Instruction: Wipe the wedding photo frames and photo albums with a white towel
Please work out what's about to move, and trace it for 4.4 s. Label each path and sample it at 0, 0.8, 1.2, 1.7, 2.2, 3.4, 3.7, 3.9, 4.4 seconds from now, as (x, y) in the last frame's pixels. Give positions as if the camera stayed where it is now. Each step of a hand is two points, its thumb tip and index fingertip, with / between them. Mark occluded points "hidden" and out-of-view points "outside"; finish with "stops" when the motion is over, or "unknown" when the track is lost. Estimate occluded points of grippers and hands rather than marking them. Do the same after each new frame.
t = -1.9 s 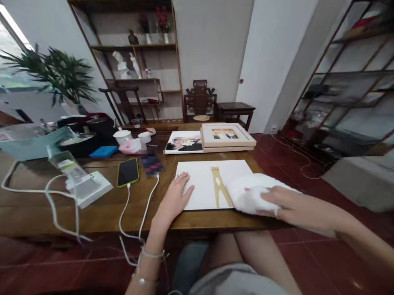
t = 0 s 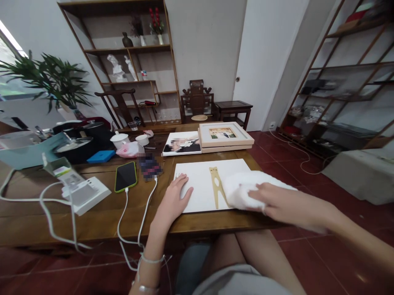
white towel: (249, 190) (219, 175) (220, 185) (217, 171) (214, 180) (209, 161) (212, 186) (214, 197) (200, 173)
left hand: (193, 188)/(191, 179) (192, 188)/(191, 179) (192, 189)/(191, 179) (188, 186)/(191, 179) (187, 186)/(191, 179) (187, 186)/(190, 179) (186, 186)/(191, 179) (186, 186)/(191, 179) (178, 178)/(184, 169)
right hand: (266, 207)/(256, 210) (225, 187)/(217, 189) (232, 199)/(223, 199) (218, 188)/(210, 186) (220, 191)/(211, 190) (202, 166)/(202, 168) (214, 202)/(209, 204) (221, 217)/(213, 220) (201, 187)/(194, 187)

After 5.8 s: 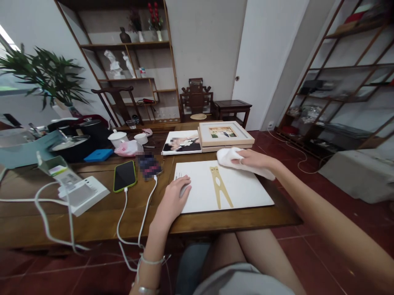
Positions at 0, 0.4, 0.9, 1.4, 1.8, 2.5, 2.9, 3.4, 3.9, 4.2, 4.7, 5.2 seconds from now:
white towel: (239, 160) (256, 192) (237, 161) (256, 196) (242, 167) (245, 188) (229, 164) (224, 196) (220, 163) (222, 198) (212, 162) (219, 205)
right hand: (233, 161)/(232, 161) (272, 204)/(267, 209) (228, 167)/(234, 167) (261, 213)/(270, 211) (234, 173)/(242, 173) (242, 199)/(250, 201) (216, 165)/(221, 170) (230, 215)/(223, 216) (212, 171)/(210, 172) (221, 218)/(217, 218) (208, 169)/(204, 170) (221, 228)/(216, 229)

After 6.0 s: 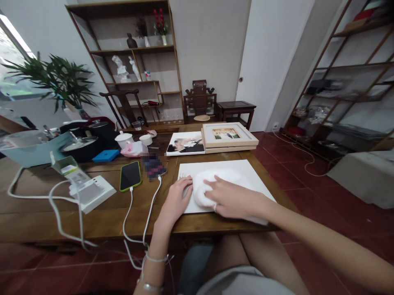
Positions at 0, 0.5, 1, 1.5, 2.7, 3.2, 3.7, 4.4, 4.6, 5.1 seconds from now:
white towel: (217, 188) (217, 170) (211, 202) (208, 166) (261, 197) (246, 168) (255, 186) (251, 197) (248, 191) (231, 168)
left hand: (192, 188)/(197, 184) (192, 185)/(196, 181) (184, 178)/(188, 169) (194, 187)/(198, 182) stops
right hand: (214, 204)/(209, 205) (206, 175)/(208, 177) (212, 227)/(206, 227) (193, 170)/(199, 170) (264, 214)/(271, 215) (238, 174)/(245, 177) (256, 194)/(252, 194) (249, 212)/(256, 212) (244, 200)/(251, 203) (219, 177)/(225, 180)

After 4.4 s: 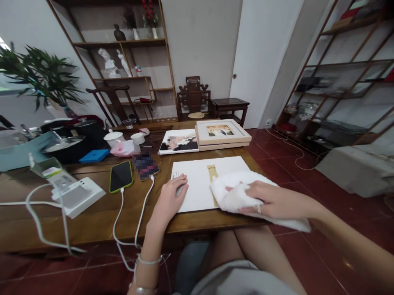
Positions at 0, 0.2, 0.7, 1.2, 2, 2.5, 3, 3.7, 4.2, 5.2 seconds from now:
white towel: (243, 193) (240, 187) (224, 165) (226, 184) (224, 203) (210, 163) (207, 174) (201, 194) (212, 167) (237, 159)
left hand: (188, 186)/(190, 182) (188, 186)/(190, 182) (187, 186)/(190, 182) (188, 186)/(191, 182) (188, 186)/(190, 182) (187, 186)/(190, 182) (187, 184)/(191, 182) (177, 180)/(182, 167) (187, 185)/(190, 178) (188, 185)/(189, 177)
right hand: (242, 208)/(248, 208) (237, 196)/(244, 199) (213, 174)/(218, 178) (222, 197)/(226, 199) (234, 227)/(224, 231) (203, 173)/(202, 174) unknown

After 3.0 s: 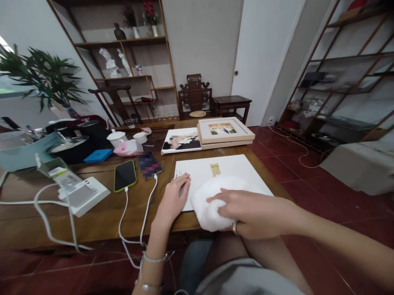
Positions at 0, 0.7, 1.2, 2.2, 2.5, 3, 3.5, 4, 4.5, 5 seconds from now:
white towel: (210, 173) (205, 193) (216, 166) (241, 158) (252, 180) (241, 164) (258, 188) (240, 160) (254, 190) (238, 159)
left hand: (190, 183)/(194, 181) (181, 179)/(186, 166) (191, 184)/(193, 177) (191, 184)/(192, 176) (190, 183)/(191, 175) (190, 183)/(190, 176) (190, 183)/(190, 173) (185, 184)/(189, 174) stops

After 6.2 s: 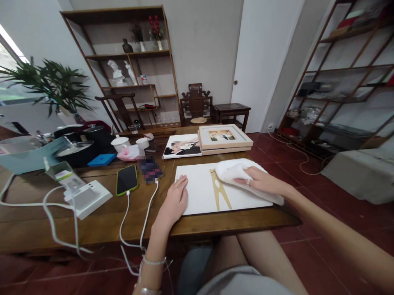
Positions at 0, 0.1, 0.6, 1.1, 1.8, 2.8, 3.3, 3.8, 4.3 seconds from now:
white towel: (240, 175) (245, 185) (228, 172) (229, 199) (216, 169) (209, 176) (212, 182) (211, 192) (211, 173)
right hand: (237, 180)/(240, 182) (245, 195)/(248, 197) (220, 173)/(226, 178) (239, 224)/(230, 227) (210, 181)/(206, 181) (209, 192)/(202, 192) (213, 191)/(207, 193) (213, 211)/(206, 212) (206, 183)/(201, 183)

